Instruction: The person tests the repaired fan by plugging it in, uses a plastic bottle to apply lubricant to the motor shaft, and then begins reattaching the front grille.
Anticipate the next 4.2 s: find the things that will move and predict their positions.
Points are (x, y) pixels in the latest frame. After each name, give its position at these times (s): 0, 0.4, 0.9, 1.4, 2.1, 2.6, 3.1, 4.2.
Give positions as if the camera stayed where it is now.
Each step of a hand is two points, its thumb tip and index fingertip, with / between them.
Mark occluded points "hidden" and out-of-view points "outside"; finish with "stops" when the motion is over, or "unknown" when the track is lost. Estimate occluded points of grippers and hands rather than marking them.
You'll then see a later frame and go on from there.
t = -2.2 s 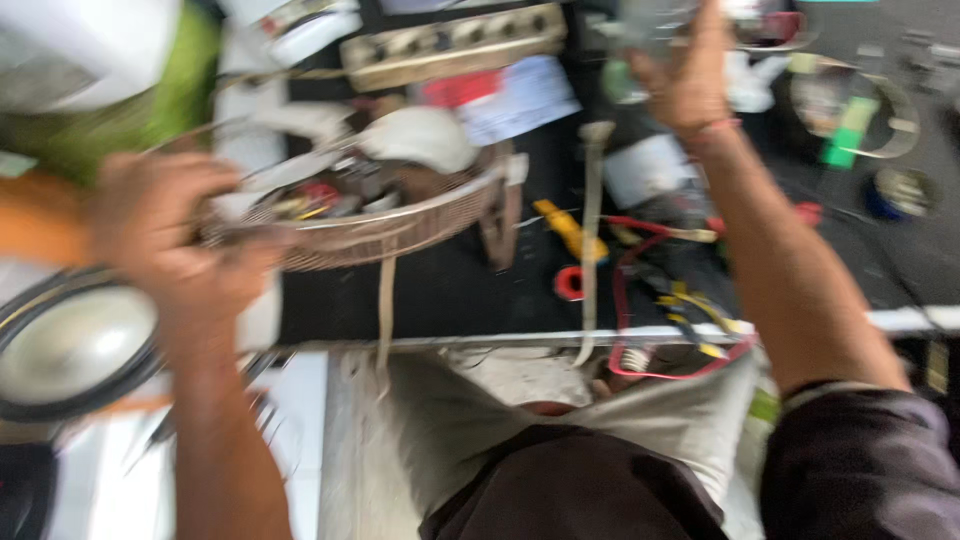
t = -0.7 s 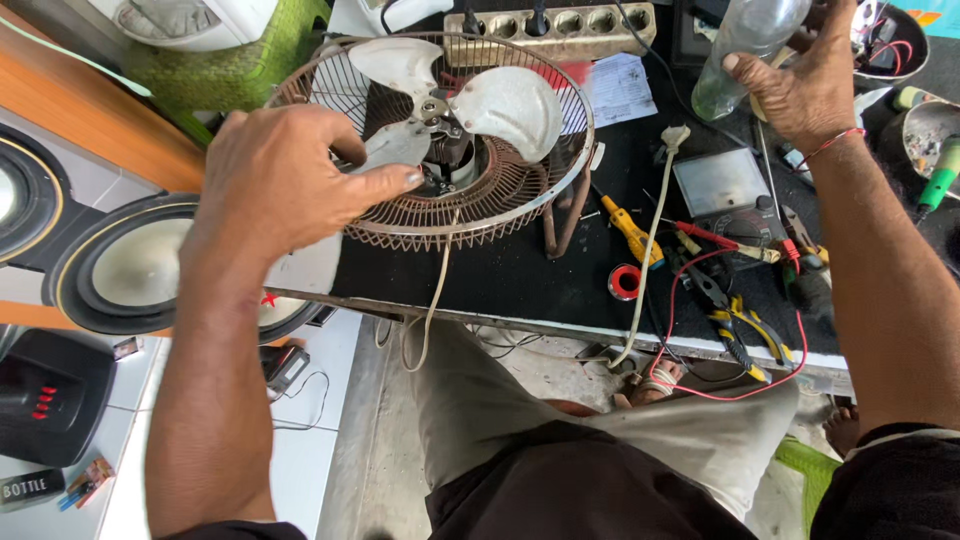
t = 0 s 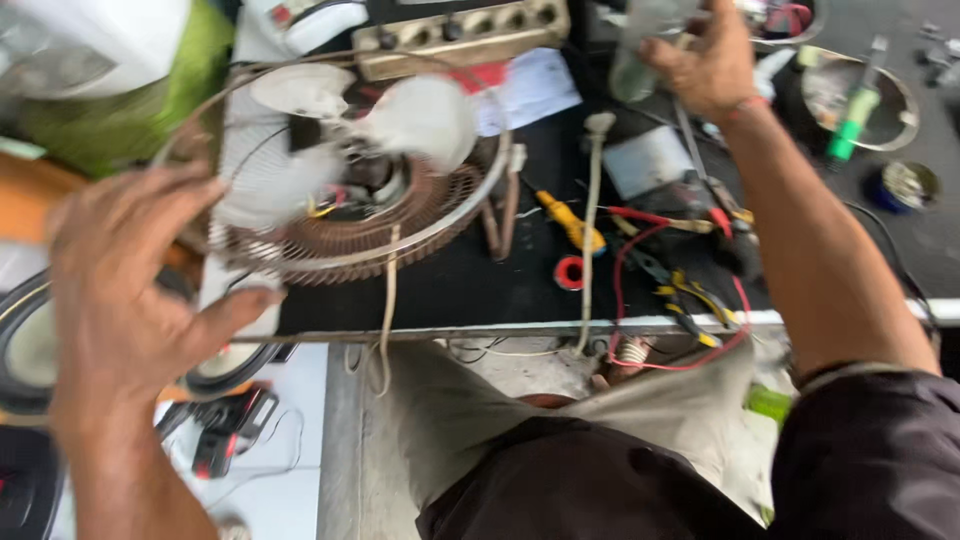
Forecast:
rusty metal fan with three blades: (348, 168) (341, 168) (332, 173) (338, 173) (382, 146) hidden hidden (383, 131)
clear plastic bottle: (651, 37) (648, 39) (646, 41) (622, 70) stops
small grey fan knob: hidden hidden hidden hidden hidden hidden (450, 206) (403, 178)
left hand: (267, 303)/(219, 189) (284, 287)/(232, 220) (323, 306)/(260, 244) (330, 269)/(243, 209) (325, 97)/(244, 150) unknown

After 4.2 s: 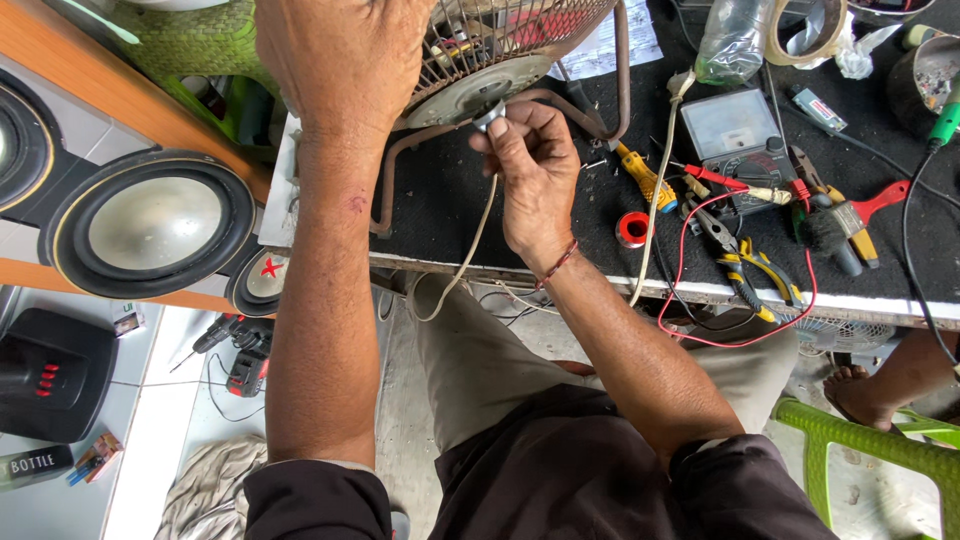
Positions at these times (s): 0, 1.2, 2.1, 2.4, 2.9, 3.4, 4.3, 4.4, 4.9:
rusty metal fan with three blades: (495, 52) (501, 47) (498, 44) (495, 43) (498, 44) (500, 49) (500, 51) (501, 51) (511, 74)
left hand: outside/(368, 24) outside/(382, 29) outside/(389, 25) outside/(406, 16) outside/(393, 5) outside/(372, 48) outside/(380, 68) outside/(385, 68) (479, 58)/(395, 90)
right hand: (498, 124)/(507, 118) (501, 123)/(511, 121) (497, 114)/(502, 122) (490, 120)/(484, 150) (488, 114)/(469, 132) (482, 122)/(511, 148) (501, 119)/(479, 150) (501, 122)/(479, 149) (531, 259)/(522, 258)

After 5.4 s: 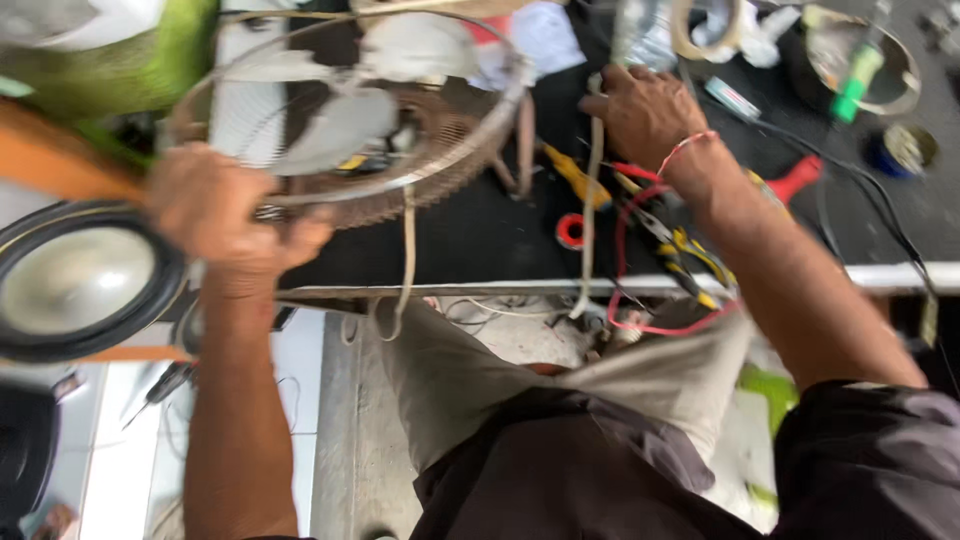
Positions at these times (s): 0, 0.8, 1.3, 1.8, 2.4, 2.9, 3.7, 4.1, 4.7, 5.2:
cream power plug with cord: (597, 85) outside outside outside outside outside stops
yellow-handled screwdriver: (573, 175) (573, 175) (573, 175) (573, 175) (573, 175) (573, 175) (573, 175) (583, 183) outside outside
left hand: (321, 224)/(273, 195) (353, 320)/(290, 267) (415, 431)/(401, 438) (471, 483)/(458, 485) (464, 425)/(448, 433) stops
right hand: (614, 120)/(589, 113) outside outside outside outside outside (692, 187)/(690, 178) (589, 223)/(604, 187) outside outside

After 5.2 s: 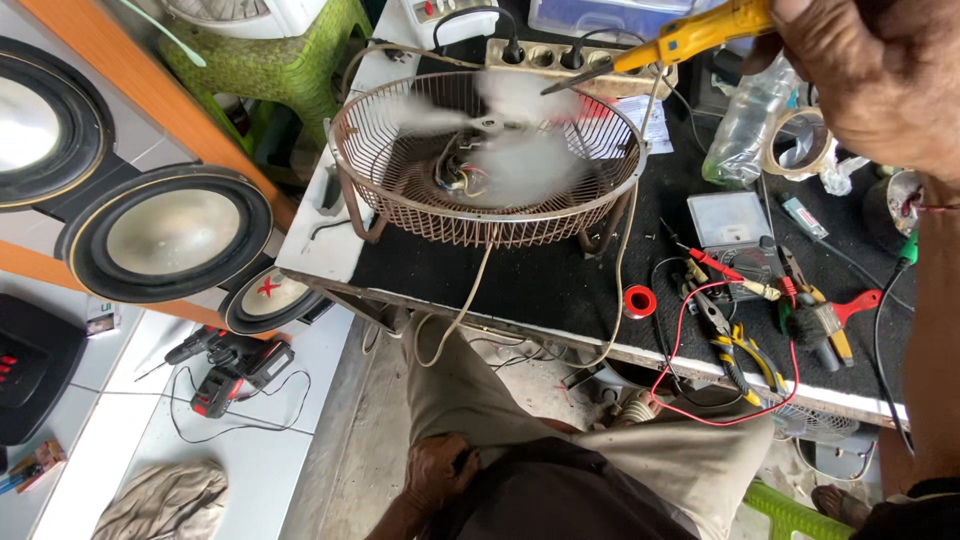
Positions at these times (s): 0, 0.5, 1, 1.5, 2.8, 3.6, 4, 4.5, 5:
yellow-handled screwdriver: (702, 35) (733, 44) (751, 69) (703, 65) (664, 54) (652, 46) (644, 48) (632, 49) (643, 67)
right hand: outside/(753, 5) (785, 36)/(806, 47) (808, 48)/(806, 62) (742, 43)/(752, 30) (702, 27)/(722, 19) (693, 18)/(717, 30) (681, 19)/(706, 27) (659, 25)/(685, 3) outside/(736, 61)

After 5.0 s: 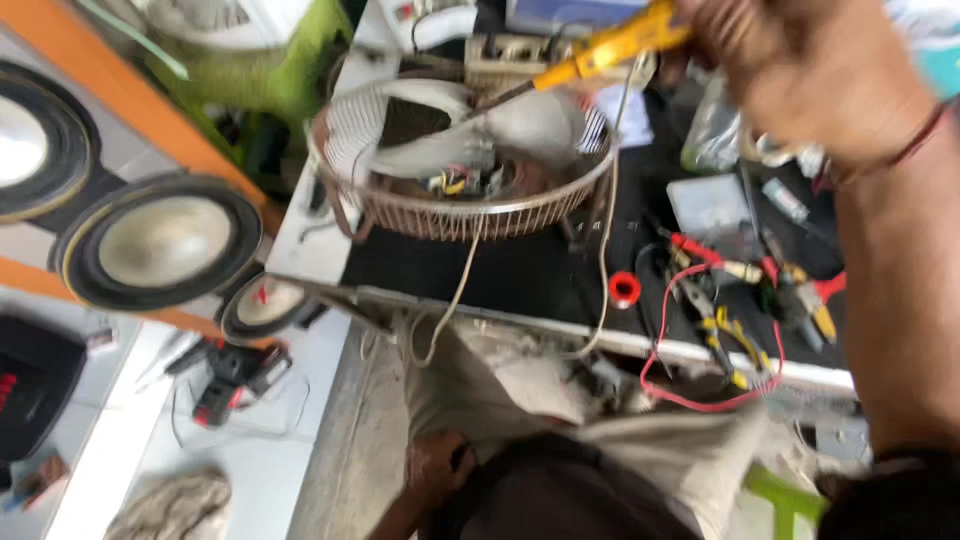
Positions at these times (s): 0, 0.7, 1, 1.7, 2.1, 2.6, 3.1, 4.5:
yellow-handled screwdriver: (612, 48) (770, 179) (665, 222) (643, 242) (653, 247) stops
left hand: (476, 445)/(464, 448) (483, 432)/(467, 442) (493, 354)/(488, 349) (444, 329)/(434, 319) (435, 264)/(436, 258) (413, 276)/(413, 274) (429, 273)/(422, 272) (439, 276)/(434, 269)
right hand: outside/(700, 37) (823, 195)/(820, 182) (670, 242)/(682, 226) (639, 270)/(650, 250) (509, 252)/(496, 250) (477, 224)/(464, 219) (467, 216)/(460, 226) (476, 257)/(468, 270)

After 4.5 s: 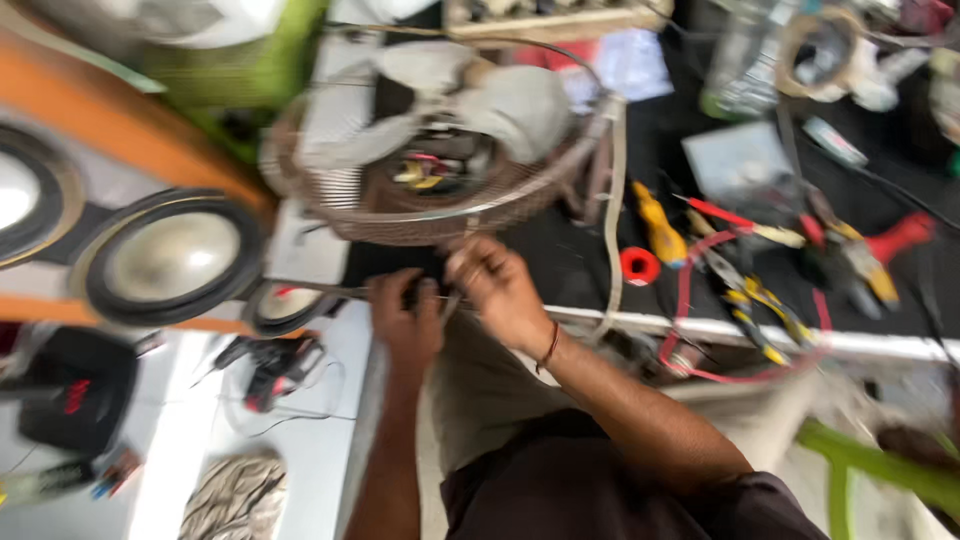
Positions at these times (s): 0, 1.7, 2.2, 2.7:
yellow-handled screwdriver: (657, 224) (781, 145) (678, 78) (564, 5)
left hand: (421, 277)/(416, 271) (457, 257)/(455, 244) (459, 255)/(448, 239) (448, 253)/(441, 235)
right hand: (453, 257)/(447, 271) (869, 127)/(862, 111) unknown

